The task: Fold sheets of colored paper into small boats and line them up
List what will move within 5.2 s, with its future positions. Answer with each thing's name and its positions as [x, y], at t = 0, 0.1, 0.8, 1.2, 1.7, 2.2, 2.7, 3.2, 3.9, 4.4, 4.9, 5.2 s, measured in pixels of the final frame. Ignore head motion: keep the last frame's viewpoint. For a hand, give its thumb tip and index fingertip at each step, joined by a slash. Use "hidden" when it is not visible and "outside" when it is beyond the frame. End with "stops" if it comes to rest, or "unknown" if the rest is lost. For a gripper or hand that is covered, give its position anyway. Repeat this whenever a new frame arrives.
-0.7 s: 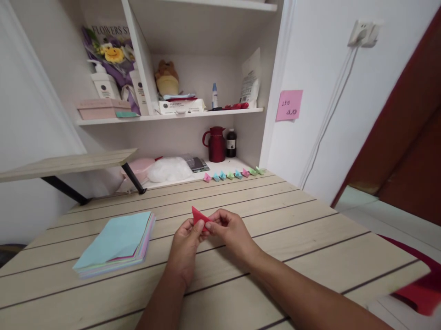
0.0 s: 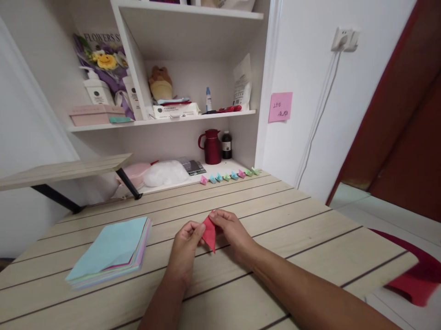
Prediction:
red folded origami paper: [209, 234] [211, 232] [198, 234] [199, 236] [199, 233] [200, 234] [201, 230] [205, 228] [199, 226] [198, 226] [204, 225] [207, 223]
left hand: [207, 225]/[205, 235] [207, 225]/[205, 234] [196, 220]/[205, 224] [200, 221]/[206, 228] [199, 219]/[207, 221] [202, 221]/[208, 222] [202, 219]/[208, 217] [205, 220]/[208, 218] [201, 219]/[204, 214] [201, 218]/[204, 216] [204, 219]/[205, 217] [207, 221]/[207, 219]
right hand: [207, 214]/[213, 226] [212, 208]/[214, 225] [202, 230]/[199, 216] [202, 232]/[199, 219] [203, 241]/[198, 220] [204, 234]/[197, 222] [205, 236]/[197, 220] [209, 234]/[199, 220] [203, 232]/[199, 219] [203, 233]/[199, 219] [206, 231]/[203, 208] [208, 228]/[204, 212]

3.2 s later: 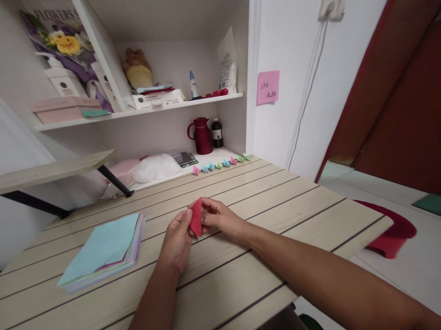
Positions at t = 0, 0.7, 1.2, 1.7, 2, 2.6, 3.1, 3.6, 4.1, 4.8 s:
red folded origami paper: [196, 218] [190, 217] [190, 217] [195, 216] [199, 213] [199, 210] [202, 214] [201, 235] [220, 282] [235, 283]
left hand: [196, 211]/[200, 208] [192, 210]/[196, 205] [191, 209]/[195, 207] [194, 210]/[196, 208] [198, 211]/[199, 209] [196, 209]/[200, 219] [199, 212]/[196, 214] [169, 256]/[160, 245] [211, 284]/[213, 274] [230, 296]/[226, 277]
right hand: [200, 223]/[190, 211] [194, 222]/[189, 210] [194, 223]/[190, 210] [199, 221]/[194, 199] [200, 218]/[195, 203] [201, 215]/[199, 211] [202, 215]/[202, 213] [205, 236]/[212, 233] [228, 272]/[218, 270] [249, 281]/[235, 275]

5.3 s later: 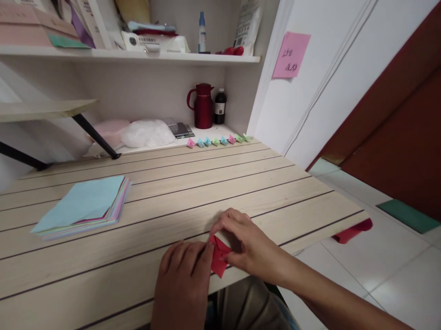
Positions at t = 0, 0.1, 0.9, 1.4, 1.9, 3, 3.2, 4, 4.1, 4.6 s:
red folded origami paper: [219, 256] [221, 256] [226, 263] [223, 267] [211, 257] [212, 268] [213, 272] [213, 270] stops
left hand: [210, 261]/[216, 244] [208, 264]/[216, 247] [205, 293]/[222, 265] [194, 301]/[221, 273] [202, 282]/[204, 249] [197, 290]/[210, 263] [203, 291]/[210, 273] [203, 260]/[204, 265] [204, 259]/[202, 262] [201, 269]/[199, 262]
right hand: [228, 252]/[214, 239] [230, 255]/[216, 238] [239, 282]/[228, 260] [247, 286]/[229, 271] [228, 287]/[215, 259] [225, 301]/[216, 266] [226, 291]/[217, 270] [222, 257]/[223, 264] [219, 261]/[219, 262] [220, 251]/[222, 260]

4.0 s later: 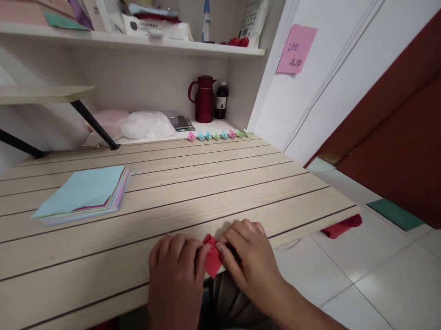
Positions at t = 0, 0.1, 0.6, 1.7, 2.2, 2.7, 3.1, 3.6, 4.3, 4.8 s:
red folded origami paper: [212, 256] [211, 255] [211, 254] [210, 253] [210, 253] [211, 253] [212, 255] [212, 259] [212, 281] [192, 273]
left hand: [203, 246]/[204, 251] [203, 246]/[201, 249] [200, 255]/[199, 249] [198, 250]/[200, 250] [200, 248]/[195, 246] [203, 244]/[194, 242] [201, 239]/[197, 236] [196, 272]/[211, 245] [188, 293]/[204, 267] unknown
right hand: [221, 244]/[222, 251] [218, 248]/[218, 248] [218, 238]/[220, 247] [216, 248]/[213, 240] [216, 236]/[221, 245] [217, 235]/[220, 243] [218, 239]/[208, 235] [216, 254]/[205, 238] [223, 282]/[220, 286] [198, 267]/[211, 265]

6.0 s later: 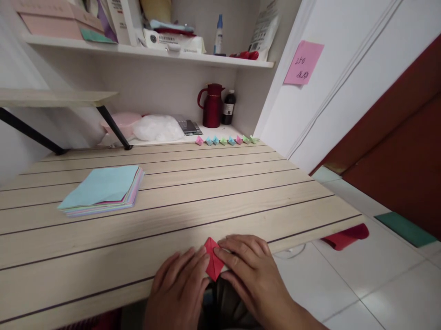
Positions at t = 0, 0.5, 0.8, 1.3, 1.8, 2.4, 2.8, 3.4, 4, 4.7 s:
red folded origami paper: [213, 258] [213, 254] [212, 255] [210, 253] [210, 253] [208, 252] [211, 246] [211, 247] [207, 297] [206, 302]
left hand: [202, 280]/[210, 257] [202, 270]/[209, 262] [203, 267]/[211, 264] [202, 256]/[197, 255] [201, 254]/[201, 255] [191, 249]/[184, 247] [202, 287]/[216, 264] [191, 293]/[211, 256] [185, 293]/[194, 270] [155, 304]/[168, 289]
right hand: [224, 270]/[215, 252] [227, 264]/[221, 264] [227, 263]/[220, 263] [219, 245]/[219, 252] [215, 244]/[219, 251] [217, 245]/[219, 248] [216, 244]/[218, 246] [231, 276]/[215, 252] [230, 282]/[220, 290] [225, 297]/[210, 287]

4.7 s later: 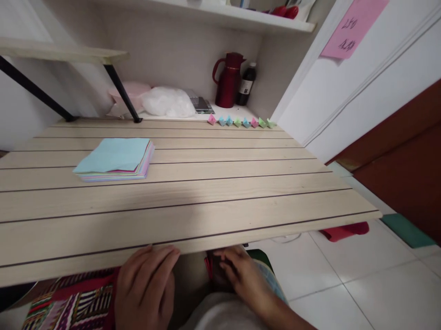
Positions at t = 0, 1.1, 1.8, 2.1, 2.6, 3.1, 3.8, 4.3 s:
red folded origami paper: [209, 268] [222, 243] [207, 138] [202, 142] [205, 144] [204, 139] [212, 142] [213, 145]
left hand: [166, 264]/[179, 253] [154, 156]/[156, 152] [198, 146]/[199, 139] [196, 149]/[195, 140] [195, 150]/[201, 148] [194, 148]/[203, 142] [198, 146]/[190, 128] [200, 149]/[204, 146]
right hand: [227, 266]/[214, 256] [234, 230]/[232, 224] [213, 136]/[216, 141] [212, 143]/[210, 145] [209, 147]/[214, 133] [217, 134]/[205, 139] [217, 133]/[214, 144] [217, 134]/[212, 143]

